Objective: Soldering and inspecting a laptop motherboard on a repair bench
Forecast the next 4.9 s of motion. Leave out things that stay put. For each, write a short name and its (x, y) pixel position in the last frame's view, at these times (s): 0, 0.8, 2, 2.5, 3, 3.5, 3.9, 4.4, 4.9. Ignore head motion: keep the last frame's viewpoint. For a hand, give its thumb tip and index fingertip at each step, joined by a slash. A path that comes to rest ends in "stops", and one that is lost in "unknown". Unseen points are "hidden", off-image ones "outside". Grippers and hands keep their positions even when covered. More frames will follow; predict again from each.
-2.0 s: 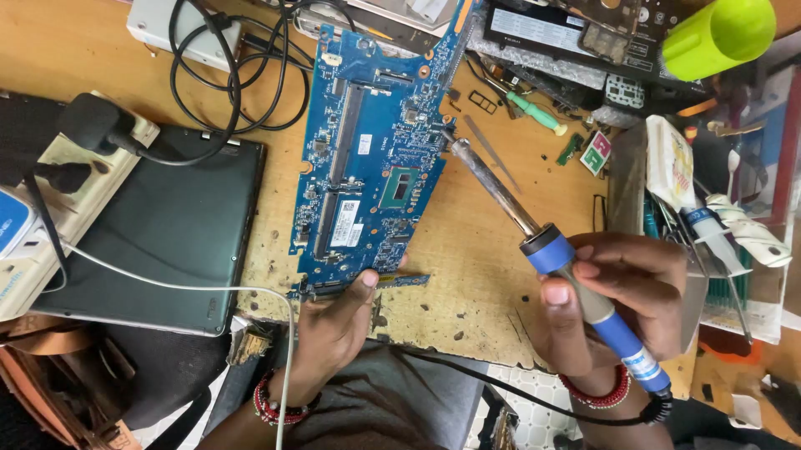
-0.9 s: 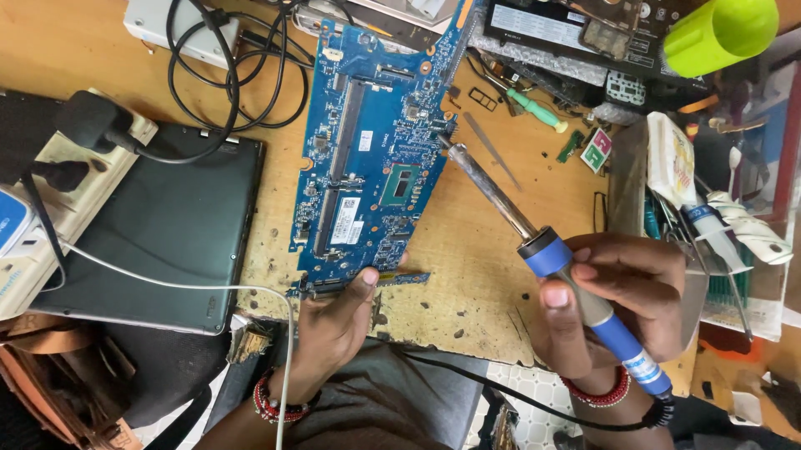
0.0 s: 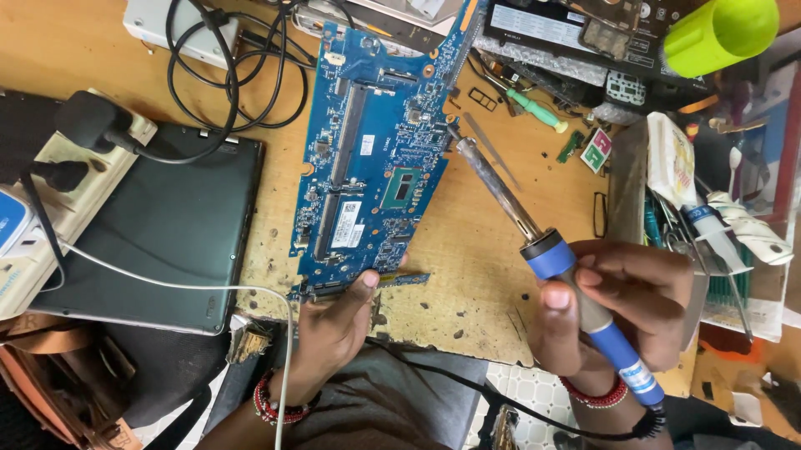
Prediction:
blue-handled soldering iron: (549, 256) (531, 269) (520, 262) stops
left hand: (376, 275)/(374, 239) (379, 281)/(379, 245) (381, 278)/(388, 248) (378, 280)/(381, 248) (380, 278)/(390, 253) (380, 281)/(383, 248) (376, 293)/(380, 309) (377, 293)/(381, 298) (377, 298)/(379, 288)
right hand: (559, 286)/(594, 281) (531, 305)/(559, 293) (519, 294)/(545, 296) (516, 298)/(541, 294) (518, 298)/(543, 300) (515, 294)/(544, 292) stops

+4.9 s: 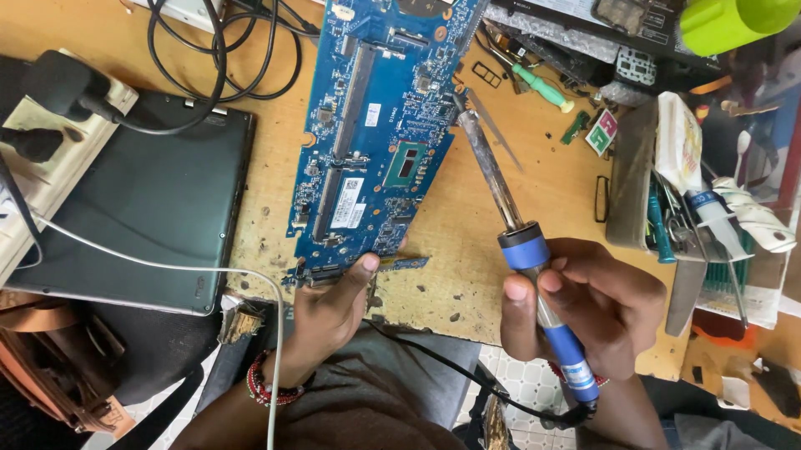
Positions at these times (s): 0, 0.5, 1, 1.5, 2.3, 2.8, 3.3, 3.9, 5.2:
left hand: (371, 282)/(374, 272) (372, 271)/(352, 312) (371, 272)/(340, 312) (371, 274)/(360, 312) (373, 267)/(343, 304) (373, 279)/(378, 290) (373, 266)/(341, 303) (371, 273)/(352, 312) (374, 259)/(378, 232)

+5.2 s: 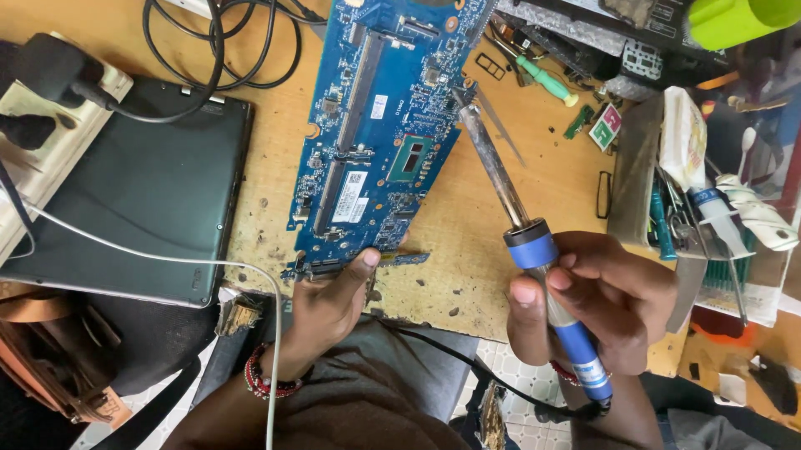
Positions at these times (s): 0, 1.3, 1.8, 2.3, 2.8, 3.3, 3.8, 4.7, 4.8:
left hand: (376, 254)/(379, 227) (371, 260)/(350, 292) (372, 263)/(357, 288) (371, 255)/(367, 260) (372, 273)/(378, 269) (372, 261)/(344, 296) (376, 251)/(379, 222) (373, 254)/(360, 209) (374, 252)/(361, 212)

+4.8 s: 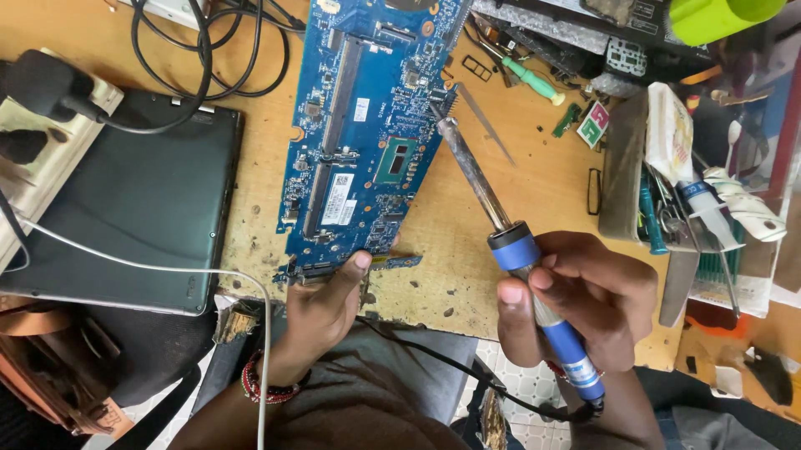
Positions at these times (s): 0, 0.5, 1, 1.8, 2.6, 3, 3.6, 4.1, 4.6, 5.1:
left hand: (365, 256)/(352, 216) (367, 256)/(372, 229) (363, 258)/(362, 236) (363, 263)/(346, 291) (363, 261)/(361, 262) (362, 257)/(349, 217) (363, 259)/(347, 214) (362, 262)/(344, 296) (360, 262)/(353, 283) (364, 259)/(358, 215)

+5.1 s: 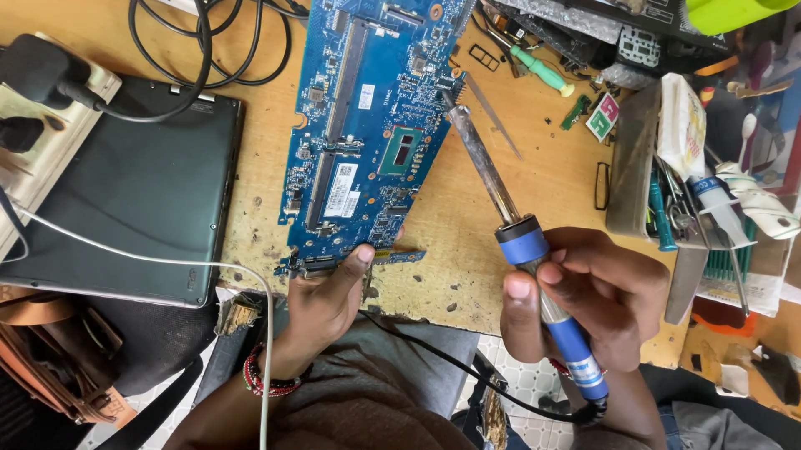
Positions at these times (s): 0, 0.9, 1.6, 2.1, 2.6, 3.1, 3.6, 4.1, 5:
blue-handled soldering iron: (522, 241) (510, 239) (514, 239) (515, 238) (513, 239) (515, 236) (518, 233) (521, 235) (589, 167)
left hand: (370, 251)/(364, 207) (371, 268)/(354, 303) (368, 263)/(342, 302) (368, 262)/(342, 301) (370, 262)/(341, 302) (368, 260)/(332, 303) (368, 257)/(349, 294) (369, 265)/(349, 305) (368, 245)/(360, 217)
right hand: (523, 277)/(549, 271) (506, 273)/(534, 274) (511, 271)/(540, 269) (514, 271)/(538, 271) (511, 274)/(538, 274) (512, 271)/(541, 273) (516, 271)/(543, 266) (521, 269)/(546, 270) (636, 165)/(626, 173)

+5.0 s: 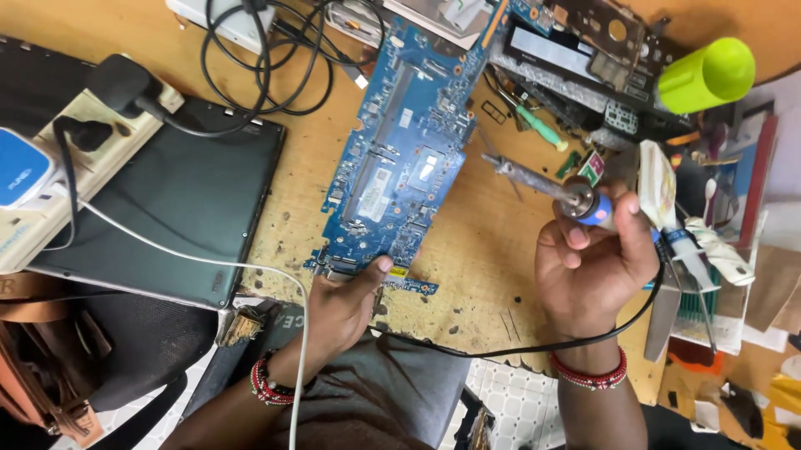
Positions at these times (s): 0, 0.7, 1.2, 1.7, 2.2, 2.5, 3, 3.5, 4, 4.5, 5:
blue-handled soldering iron: (587, 205) (590, 209) (543, 231) (540, 228) (537, 226) (545, 224) (533, 234) (538, 231) stops
left hand: (386, 262)/(380, 236) (383, 260)/(370, 220) (380, 257)/(361, 210) (380, 255)/(361, 209) (383, 256)/(373, 213) (385, 258)/(377, 213) (382, 256)/(370, 212) (382, 260)/(376, 227) (383, 260)/(375, 226) (383, 261)/(378, 237) (384, 263)/(351, 303)
right hand: (624, 205)/(616, 212) (619, 230)/(626, 213) (551, 260)/(575, 253) (551, 255)/(573, 249) (545, 251)/(565, 245) (549, 249)/(575, 243) (542, 261)/(560, 253) (548, 255)/(566, 249) (552, 256)/(569, 250) (541, 247)/(561, 247) (545, 250)/(563, 250)

